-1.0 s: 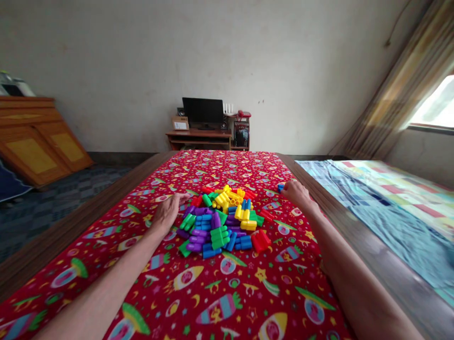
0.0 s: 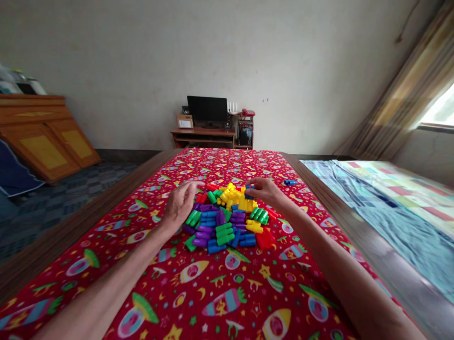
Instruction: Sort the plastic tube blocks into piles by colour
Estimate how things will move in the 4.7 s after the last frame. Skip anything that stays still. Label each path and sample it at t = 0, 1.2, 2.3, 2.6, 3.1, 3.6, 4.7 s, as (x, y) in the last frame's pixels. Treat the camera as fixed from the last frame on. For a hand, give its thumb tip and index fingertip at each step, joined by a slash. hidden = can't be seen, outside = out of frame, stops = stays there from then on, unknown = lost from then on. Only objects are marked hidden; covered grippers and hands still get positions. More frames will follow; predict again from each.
blue tube block: (249, 194) hidden (274, 180) (283, 187) hidden hidden hidden
blue tube block: (238, 217) (238, 217) hidden hidden (251, 190) (292, 184) hidden
blue tube block: (248, 241) (248, 241) (248, 241) (248, 241) (248, 241) (250, 236) (225, 246)
left hand: (196, 186)/(205, 187) (219, 201)/(225, 197) (236, 231)/(236, 224) (235, 239)/(241, 224) (238, 215)/(238, 196) (248, 240)/(247, 235) (218, 253)/(225, 243)
right hand: (244, 193)/(244, 191) (279, 178)/(276, 176) (279, 181)/(280, 185) (290, 178)/(288, 181) (245, 191)/(242, 193) (294, 175)/(290, 176) (292, 178)/(288, 174)

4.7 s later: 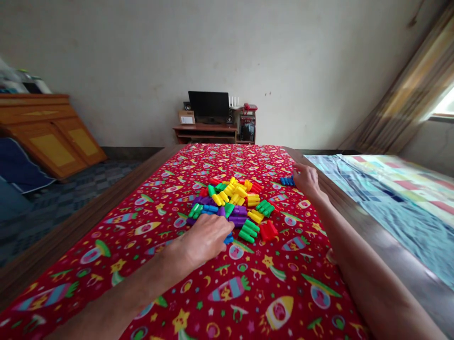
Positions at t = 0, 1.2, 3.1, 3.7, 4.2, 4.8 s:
blue tube block: hidden hidden hidden hidden (234, 198) (231, 208)
left hand: (221, 244)/(228, 235) (210, 211)/(211, 208) (223, 202)/(219, 210) (216, 204)/(222, 203) (218, 208)/(218, 203) (222, 198)/(224, 196)
right hand: (295, 172)/(291, 168) (299, 170)/(295, 170) (241, 204)/(236, 207) (240, 203)/(227, 202) (235, 205)/(239, 202) (238, 210)/(227, 206)

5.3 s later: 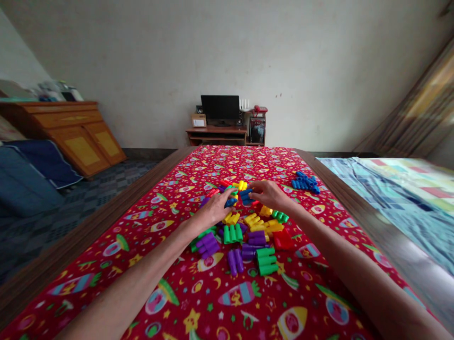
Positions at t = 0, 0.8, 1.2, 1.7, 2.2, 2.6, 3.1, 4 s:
blue tube block: (231, 201) (236, 199) (252, 192) (303, 176) hidden hidden hidden hidden
green tube block: (233, 233) (233, 233) (233, 233) (233, 233) (233, 233) (233, 233) (233, 233) (226, 240)
left hand: (230, 208)/(237, 193) (236, 205)/(241, 197) (241, 203)/(237, 201) (224, 194)/(227, 188) (222, 190)/(221, 205) (230, 198)/(235, 205) (209, 204)/(210, 201) (281, 274)/(281, 257)
right hand: (251, 195)/(245, 192) (287, 171)/(282, 174) (258, 192)/(255, 195) (309, 175)/(306, 176) (292, 171)/(288, 176) (245, 206)/(243, 208) (262, 193)/(258, 192) (253, 191)/(239, 199)

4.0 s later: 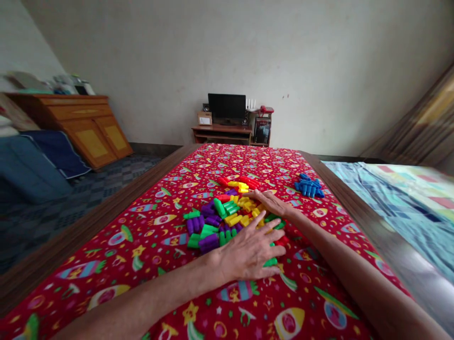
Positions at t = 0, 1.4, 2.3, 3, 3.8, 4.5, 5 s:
yellow tube block: hidden (264, 211) (275, 184) (266, 177) stops
yellow tube block: hidden hidden hidden (243, 194) (282, 179) stops
red tube block: (282, 241) (270, 235) stops
green tube block: (270, 259) (262, 230) stops
green tube block: (227, 237) (220, 247) stops
left hand: (281, 275)/(281, 258) (251, 202)/(255, 202) (232, 213)/(236, 204) (240, 195)/(237, 200) (234, 208)/(239, 202) (227, 210)/(230, 199) (234, 200)/(236, 196)
right hand: (256, 190)/(242, 198) (270, 182)/(261, 184) (278, 184)/(277, 188) (245, 197)/(243, 200) (247, 201)/(241, 199) (284, 184)/(281, 184) (242, 206)/(233, 196)

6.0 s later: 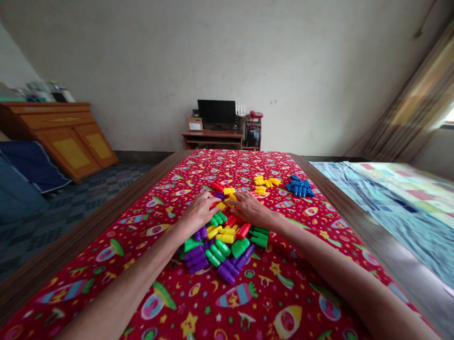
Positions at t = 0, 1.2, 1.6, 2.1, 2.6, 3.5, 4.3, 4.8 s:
yellow tube block: (231, 199) (225, 200) (267, 182) hidden hidden hidden hidden hidden
yellow tube block: (252, 216) (252, 216) (252, 216) (252, 216) (257, 189) hidden hidden hidden
yellow tube block: (214, 231) (214, 231) (214, 231) (214, 231) (216, 225) (236, 185) hidden hidden
yellow tube block: (229, 191) (229, 191) (229, 191) (229, 191) (229, 191) (229, 191) (229, 191) (243, 179)
left hand: (218, 207)/(220, 202) (219, 201)/(219, 202) (223, 206)/(223, 206) (225, 223)/(226, 214) (211, 227)/(218, 227) (225, 191)/(221, 183) (220, 205)/(224, 206) (228, 231)/(227, 231)
right hand: (232, 210)/(226, 202) (224, 206)/(215, 202) (270, 185)/(262, 181) (250, 192)/(250, 194) (257, 195)/(251, 193) (237, 192)/(235, 187) (235, 193)/(229, 186) (244, 181)/(242, 177)

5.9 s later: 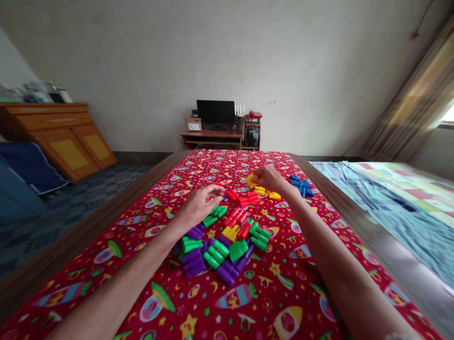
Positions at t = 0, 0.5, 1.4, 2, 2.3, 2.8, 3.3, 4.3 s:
yellow tube block: (231, 232) (232, 229) (225, 226) (222, 230) (262, 170) hidden hidden hidden
left hand: (224, 198)/(224, 194) (235, 235)/(239, 224) (221, 199)/(218, 206) (213, 197)/(212, 202) (214, 197)/(213, 203) (215, 198)/(214, 204) (216, 199)/(215, 204) (217, 206)/(217, 212)
right hand: (253, 181)/(253, 181) (260, 174)/(258, 179) (223, 209)/(215, 205) (225, 233)/(220, 227) (258, 175)/(258, 167) (265, 175)/(263, 174) (262, 191)/(270, 171) (256, 185)/(261, 172)

